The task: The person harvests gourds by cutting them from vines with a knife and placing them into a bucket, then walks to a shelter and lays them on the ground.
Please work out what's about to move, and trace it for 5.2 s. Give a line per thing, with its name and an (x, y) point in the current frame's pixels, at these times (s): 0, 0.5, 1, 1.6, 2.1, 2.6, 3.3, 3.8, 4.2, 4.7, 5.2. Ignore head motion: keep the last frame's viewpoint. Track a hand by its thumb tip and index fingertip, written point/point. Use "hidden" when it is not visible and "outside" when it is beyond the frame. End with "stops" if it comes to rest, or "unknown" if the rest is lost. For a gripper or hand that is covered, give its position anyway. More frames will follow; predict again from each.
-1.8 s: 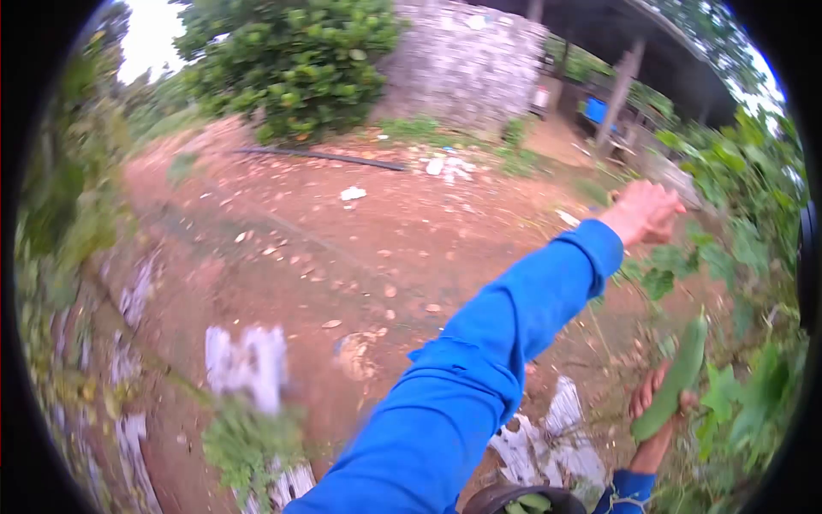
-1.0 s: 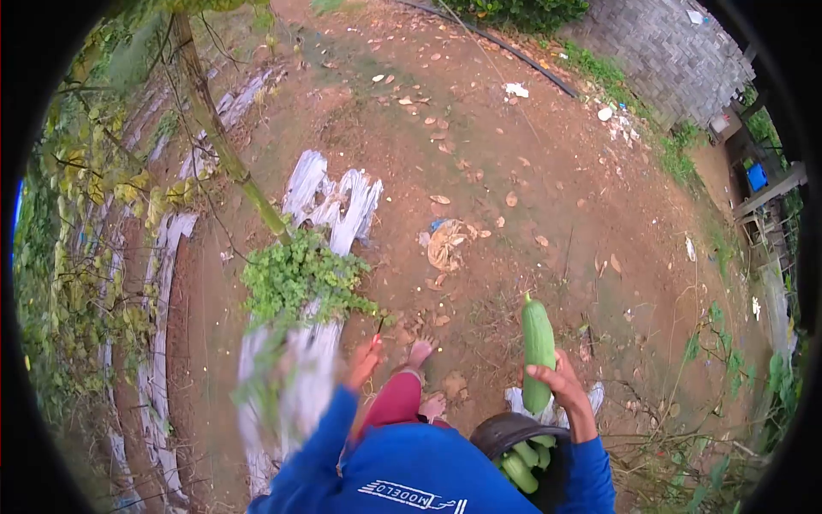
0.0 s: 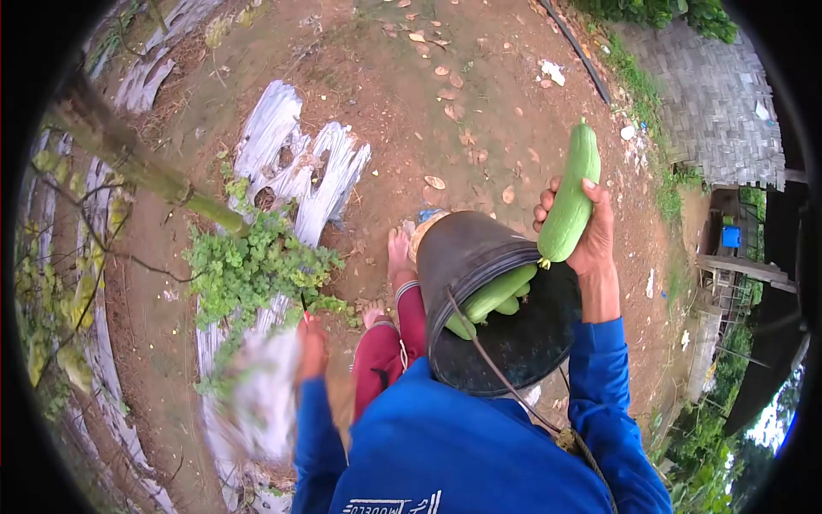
red-handled knife: (306, 312) (323, 190) outside hidden hidden hidden outside (485, 17) (571, 29) (662, 103) (695, 138)
green gourd: (570, 193) (521, 38) outside hidden hidden hidden hidden (706, 125) (672, 129) (673, 141) (701, 160)
green gourd: hidden hidden hidden hidden hidden hidden hidden (683, 100) (650, 116) (496, 202) (496, 202)
left hand: (313, 319)/(319, 325) (326, 192)/(328, 204) outside unknown
right hand: (585, 183)/(553, 186) (529, 30)/(515, 39) outside unknown

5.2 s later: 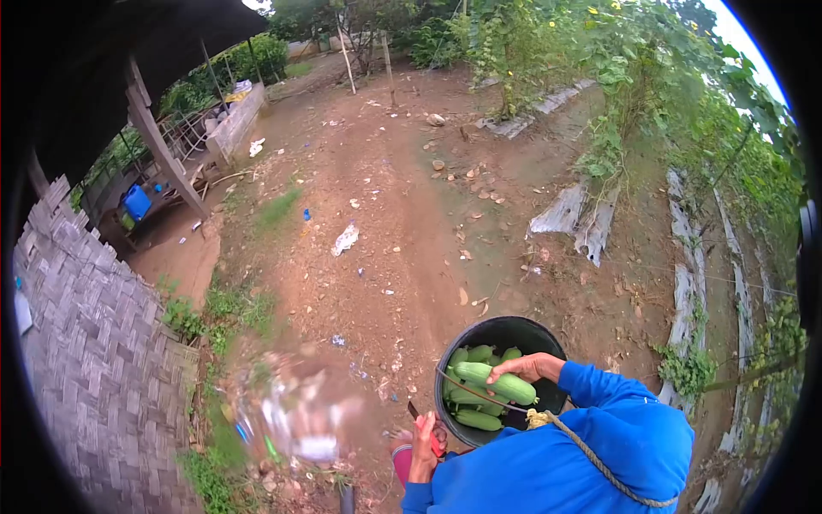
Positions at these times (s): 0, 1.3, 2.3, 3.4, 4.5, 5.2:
red-handled knife: (421, 423) (277, 208) (179, 201) (129, 235) (72, 327) (60, 386)
black bucket with rope: (502, 382) (502, 382) (190, 177) (134, 215) (70, 308) (57, 369)
green gourd: (496, 382) (327, 181) (199, 177) (134, 215) (74, 310) (60, 370)
left hand: (430, 414)/(438, 419) (282, 200)/(287, 206) (180, 195)/(183, 197) (128, 232)/(132, 234) (72, 322)/(74, 320) (60, 383)/(60, 380)
right hand: (490, 380)/(487, 391) (323, 175)/(324, 188) (196, 175)/(200, 182) (132, 213)/(134, 218) (72, 311)/(75, 313) (58, 371)/(62, 373)

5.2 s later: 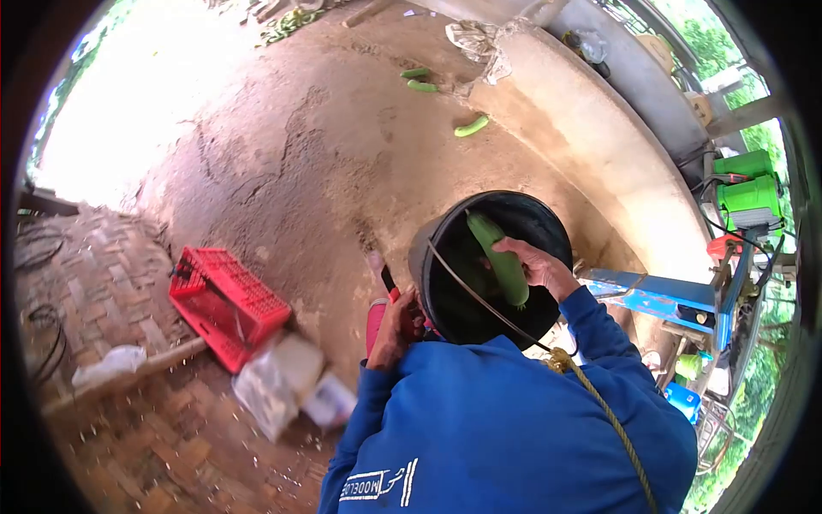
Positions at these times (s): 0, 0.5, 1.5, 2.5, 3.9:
red-handled knife: (392, 289) (323, 132) (333, 44) (366, 64) (369, 62)
black bucket with rope: (492, 270) (432, 129) (392, 74) (399, 94) (395, 93)
green gourd: (498, 258) outside outside (430, 44) (438, 76)
left hand: (410, 287)/(418, 298) (340, 132)/(350, 140) (343, 45)/(344, 47) (371, 64)/(368, 70) (374, 59)/(369, 69)
right hand: (497, 246)/(487, 252) (532, 55)/(512, 83) (456, 19)/(444, 30) (442, 65)/(437, 75) (439, 80)/(436, 85)

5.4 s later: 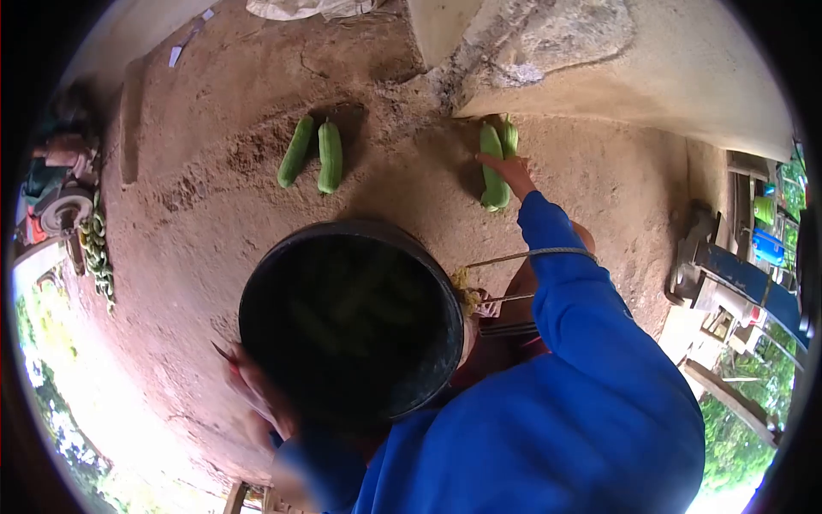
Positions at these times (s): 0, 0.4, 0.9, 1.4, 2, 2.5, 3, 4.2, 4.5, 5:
red-handled knife: (231, 360) (239, 358) (241, 359) (239, 361) (244, 358) (244, 358) (246, 366) (250, 361) (270, 401) (279, 420)
black bucket with rope: (352, 321) (356, 323) (357, 322) (352, 323) (350, 331) (354, 326) (349, 329) (354, 326) (352, 341) (345, 358)
green gourd: (492, 167) (488, 168) (472, 178) (372, 179) (372, 179) (372, 179) (372, 179) (368, 172) (370, 186) (359, 212)
green gourd: hidden hidden hidden hidden hidden hidden (308, 343) (349, 108) stops
left hand: (236, 350)/(250, 351) (242, 347)/(251, 347) (245, 349)/(257, 352) (235, 345)/(255, 352) (239, 349)/(257, 357) (240, 349)/(258, 358) (240, 350)/(257, 357) (255, 350)/(264, 355) (276, 377)/(281, 374) (287, 408)/(287, 401)
right hand: (480, 160)/(500, 163) (470, 162)/(495, 156) (453, 177)/(478, 165) (426, 163)/(431, 172) (514, 344)/(518, 333) (316, 336)/(319, 314) (296, 367)/(315, 340) (361, 193)/(388, 165) (363, 210)/(387, 182) (354, 206)/(374, 203)

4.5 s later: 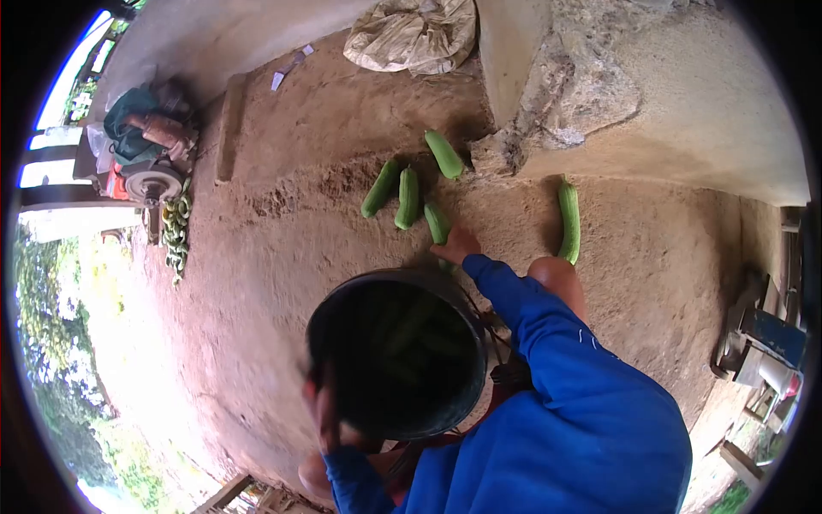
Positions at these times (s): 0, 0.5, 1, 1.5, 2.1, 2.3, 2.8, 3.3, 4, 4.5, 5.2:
red-handled knife: (310, 385) (312, 405) (319, 404) (313, 408) (310, 407) (309, 409) (303, 394) (304, 386) stops
black bucket with rope: (397, 355) (387, 366) (393, 360) (383, 369) stops
green gourd: (439, 229) (427, 245) stops
green gourd: hidden hidden hidden (357, 378) (544, 237) (550, 239) (541, 228) stops
green gourd: hidden hidden hidden hidden hidden hidden hidden hidden (367, 361) (444, 163) (451, 158)
left hand: (322, 366)/(327, 367) (322, 395)/(324, 392) (332, 398)/(336, 399) (324, 402)/(327, 398) (328, 412)/(321, 396) (325, 410)/(319, 393) (309, 391)/(308, 383) (313, 382)/(310, 380) (312, 380)/(314, 381) (312, 378)/(313, 375) (314, 378)/(314, 383)
right hand: (430, 248)/(454, 228) (422, 243)/(440, 243) (408, 328)/(404, 318) (379, 399)/(381, 369) (535, 244)/(556, 241) (539, 241)/(563, 241) (531, 227)/(536, 229) (386, 346)/(350, 343) (353, 399)/(339, 380) (443, 156)/(438, 167) (352, 380)/(344, 364)

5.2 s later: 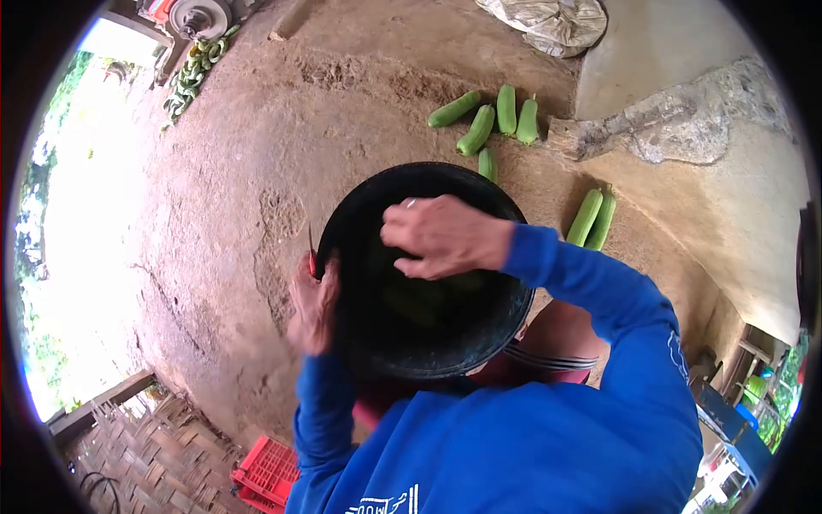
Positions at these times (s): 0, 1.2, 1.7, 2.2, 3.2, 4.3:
red-handled knife: (312, 257) (268, 280) stops
black bucket with rope: (425, 270) (374, 288) stops
green gourd: hidden (533, 172) (505, 188) (519, 150) (507, 115) (507, 115)
left hand: (333, 254)/(322, 264) (290, 284)/(289, 282) (289, 286)/(293, 287) (291, 289)/(293, 287) (294, 288)/(289, 290) (288, 286)/(291, 284)
right hand: (405, 263)/(402, 241) (525, 164)/(529, 178) (501, 187)/(513, 197) (516, 153)/(524, 159) (360, 254)/(356, 244) (537, 149)/(523, 150)

